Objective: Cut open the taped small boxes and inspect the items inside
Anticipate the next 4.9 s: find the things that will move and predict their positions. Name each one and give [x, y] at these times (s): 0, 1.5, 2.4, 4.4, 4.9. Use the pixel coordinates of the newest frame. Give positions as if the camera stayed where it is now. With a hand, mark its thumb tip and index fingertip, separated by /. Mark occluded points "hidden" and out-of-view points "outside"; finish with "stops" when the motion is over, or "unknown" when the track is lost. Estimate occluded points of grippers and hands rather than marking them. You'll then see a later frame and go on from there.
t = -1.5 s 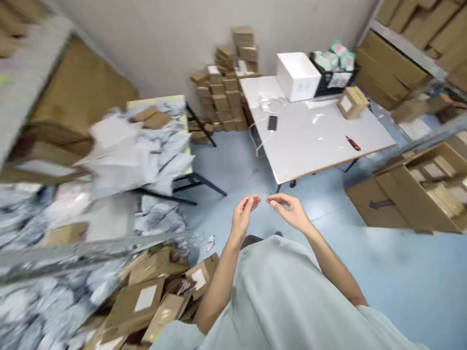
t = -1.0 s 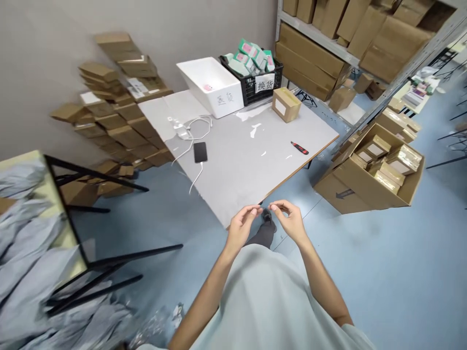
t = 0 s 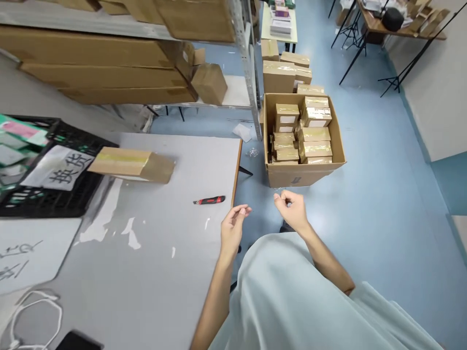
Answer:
small taped box with handwriting: [317, 116] [317, 116] [311, 116] [307, 141] [237, 188]
left hand: [245, 208]/[247, 208] [312, 108]/[308, 114] [309, 108]/[301, 107] [300, 137]/[291, 131] [220, 188]/[206, 185]
right hand: [273, 197]/[287, 209] [332, 108]/[328, 114] [316, 112]/[320, 113] [319, 131]/[315, 131] [247, 183]/[243, 181]

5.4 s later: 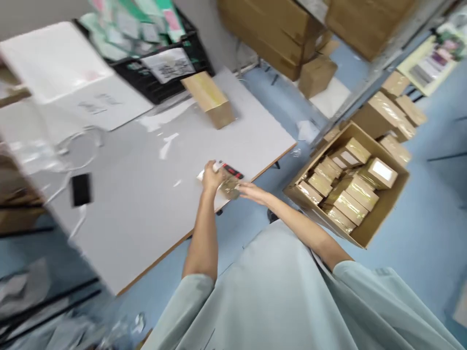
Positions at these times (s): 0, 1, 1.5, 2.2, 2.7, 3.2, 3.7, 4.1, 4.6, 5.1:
small taped box with white label: [380, 173] [375, 169] [367, 171] [367, 172] [300, 149] [234, 163] stops
small yellow-taped cardboard box: [355, 154] [355, 154] [355, 154] [355, 154] [355, 154] [355, 154] [355, 154] [355, 154] [345, 150] [353, 153]
left hand: [222, 168]/[218, 160] [354, 188]/[357, 184] [358, 172]/[355, 163] [360, 170]/[358, 161] [298, 149]/[288, 135] [224, 153]/[223, 150] [295, 159]/[295, 154] [338, 158]/[340, 155] [342, 165]/[346, 163] [332, 177]/[335, 173]
right hand: [230, 182]/[234, 182] [375, 177]/[381, 177] [371, 180]/[373, 180] [384, 184]/[382, 183] [323, 169]/[318, 162] [241, 166]/[240, 162] [315, 168]/[312, 167] [349, 169]/[351, 166] [344, 156]/[354, 149] [345, 168]/[361, 162]

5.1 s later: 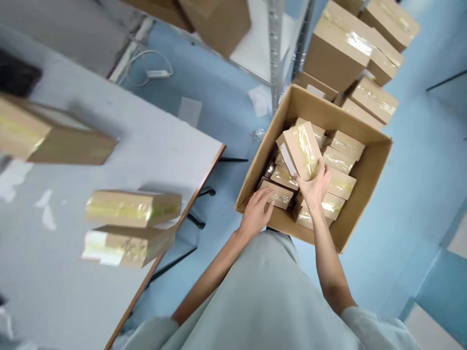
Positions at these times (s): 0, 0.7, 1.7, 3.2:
small yellow-taped cardboard box: [301, 152] [110, 194] [156, 206] [156, 206]
left hand: [273, 201]/[278, 190] [110, 265]/[105, 249] [282, 227]/[288, 217] [273, 210]/[275, 201]
right hand: [297, 173]/[319, 158] [143, 203]/[146, 178] [307, 227]/[315, 222] unknown

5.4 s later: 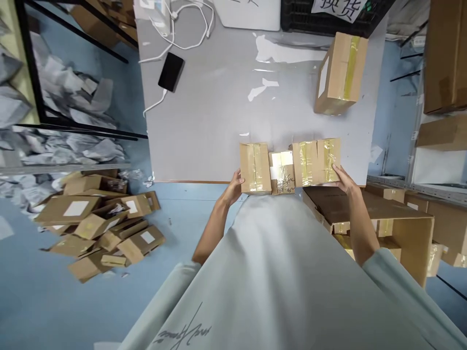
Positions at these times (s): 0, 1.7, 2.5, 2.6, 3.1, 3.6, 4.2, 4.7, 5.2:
larger taped cardboard box with white labels: [341, 73] [341, 73] [341, 73] [341, 73] [340, 77] [310, 139] [255, 125] [242, 145] [243, 154]
small taped box with handwriting: [282, 172] [247, 117] [254, 57] stops
small taped box with white label: [305, 163] [272, 112] [282, 58] stops
small yellow-taped cardboard box: [328, 160] [297, 110] [307, 65] [309, 59] stops
small taped cardboard box: [255, 168] [216, 109] [224, 49] stops
left hand: [245, 179]/[248, 167] [233, 132]/[211, 127] [231, 82]/[220, 82] [233, 100]/[228, 99] [271, 105]/[269, 106] [263, 129]/[261, 127] [217, 145]/[218, 142] [204, 148]/[208, 145] [219, 167]/[220, 153]
right hand: [331, 165]/[329, 161] [282, 125]/[307, 133] unknown

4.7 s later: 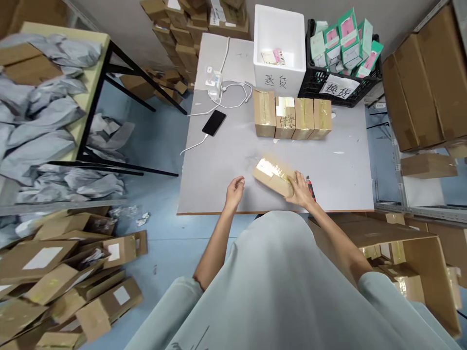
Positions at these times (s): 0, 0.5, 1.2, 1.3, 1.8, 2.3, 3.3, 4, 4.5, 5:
larger taped cardboard box with white labels: [275, 176] [275, 183] [271, 186] [271, 185] [271, 186] [271, 183] [270, 183] [270, 182] [271, 182] [270, 187]
left hand: [244, 180]/[244, 177] [252, 196]/[252, 184] [246, 194]/[248, 191] [247, 198]/[249, 194] [248, 189]/[248, 185] [245, 183]/[246, 182] [251, 189]/[252, 185] [248, 199]/[250, 192] [247, 183]/[247, 180] [243, 191]/[242, 186]
right hand: [286, 197]/[287, 176] [286, 198]/[293, 191] [291, 199]/[289, 195] [289, 202]/[287, 196] [294, 190]/[294, 187] [298, 187]/[296, 184] [289, 191]/[288, 185] [286, 199]/[285, 195] [292, 187]/[290, 187] [294, 196]/[294, 192]

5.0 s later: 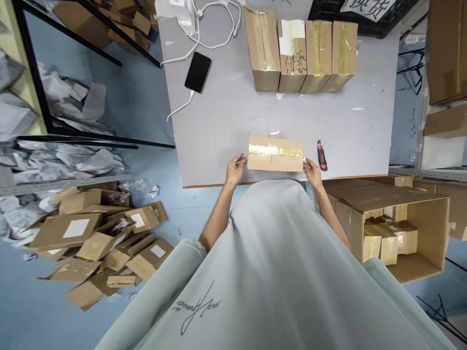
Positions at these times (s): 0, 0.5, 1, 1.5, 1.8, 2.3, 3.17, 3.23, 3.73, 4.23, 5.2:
larger taped cardboard box with white labels: [276, 154] [277, 149] [277, 146] [275, 140] [270, 147] [263, 149] [282, 143] [278, 144] [271, 153] [287, 157] [273, 154]
left hand: [247, 159]/[245, 154] [254, 162]/[255, 153] [249, 160]/[252, 155] [250, 158]/[251, 153] [243, 149]/[242, 146] [230, 148]/[237, 150] [262, 144]/[263, 146] [260, 145]/[259, 145] [238, 145]/[245, 151] [264, 149]/[265, 155] [242, 150]/[247, 158]
right hand: [303, 163]/[302, 158] [298, 162]/[297, 154] [302, 159]/[301, 156] [299, 159]/[298, 154] [299, 150]/[297, 147] [283, 156]/[280, 147] [296, 145]/[296, 138] [294, 145]/[292, 138] [287, 153]/[280, 153] [313, 157]/[313, 149] [302, 150]/[299, 150]

